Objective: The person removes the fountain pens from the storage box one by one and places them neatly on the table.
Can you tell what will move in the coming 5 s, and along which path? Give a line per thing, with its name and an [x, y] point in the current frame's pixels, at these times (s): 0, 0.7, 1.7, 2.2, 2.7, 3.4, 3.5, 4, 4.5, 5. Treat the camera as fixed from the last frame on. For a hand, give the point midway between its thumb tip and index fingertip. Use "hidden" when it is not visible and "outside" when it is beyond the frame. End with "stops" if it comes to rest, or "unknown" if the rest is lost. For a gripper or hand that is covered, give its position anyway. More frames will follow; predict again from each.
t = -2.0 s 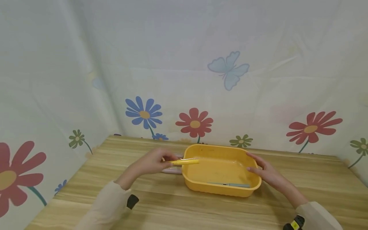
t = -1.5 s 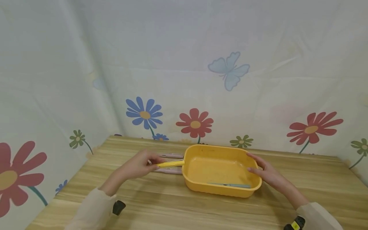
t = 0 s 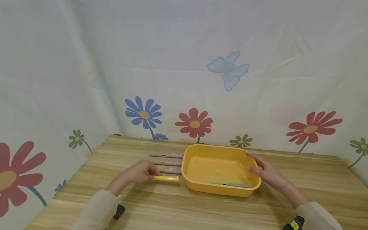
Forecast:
left hand: [154, 176] [156, 177] [156, 178] [156, 178] [161, 173] [186, 164] [190, 165] [205, 170] [214, 173] [212, 181]

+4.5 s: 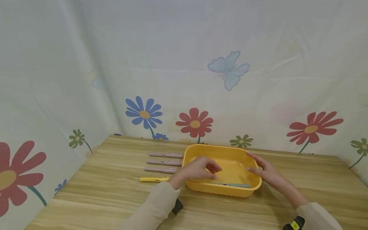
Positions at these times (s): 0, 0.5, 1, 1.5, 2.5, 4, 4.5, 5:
light blue fountain pen: [229, 185] [229, 185] [229, 185] [229, 184] [220, 179] [215, 173] [212, 171] [201, 170]
left hand: [214, 173] [212, 181] [210, 183] [211, 181] [209, 176] [204, 173] [202, 170] [191, 170]

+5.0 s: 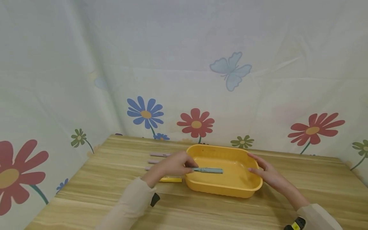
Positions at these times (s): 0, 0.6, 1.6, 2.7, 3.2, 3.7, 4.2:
light blue fountain pen: [202, 170] [181, 171] [158, 186] [158, 191] [159, 193] [160, 191] [161, 190]
left hand: [192, 170] [172, 171] [150, 185] [151, 188] [152, 188] [153, 188] [155, 185]

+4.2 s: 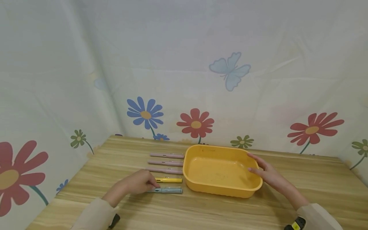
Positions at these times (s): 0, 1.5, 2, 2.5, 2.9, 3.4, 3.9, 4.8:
left hand: [155, 185] [155, 190] [156, 188] [153, 189] [155, 185] [175, 174] [196, 170] [216, 177]

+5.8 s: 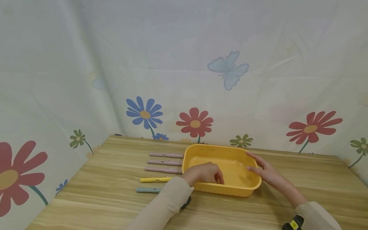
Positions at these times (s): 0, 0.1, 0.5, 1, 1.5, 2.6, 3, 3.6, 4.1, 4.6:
yellow fountain pen: hidden hidden [216, 181] [213, 177] [211, 175] [213, 169] [209, 165] [193, 165] [177, 172] [164, 185]
left hand: [215, 183] [215, 184] [210, 179] [209, 174] [207, 169] [204, 168] [199, 164] [184, 165] [169, 173] [157, 184]

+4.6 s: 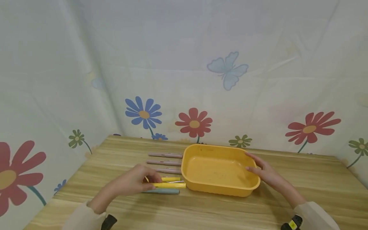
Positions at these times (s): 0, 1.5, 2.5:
yellow fountain pen: [163, 185] [155, 203] [154, 203]
left hand: [156, 184] [148, 200] [148, 201]

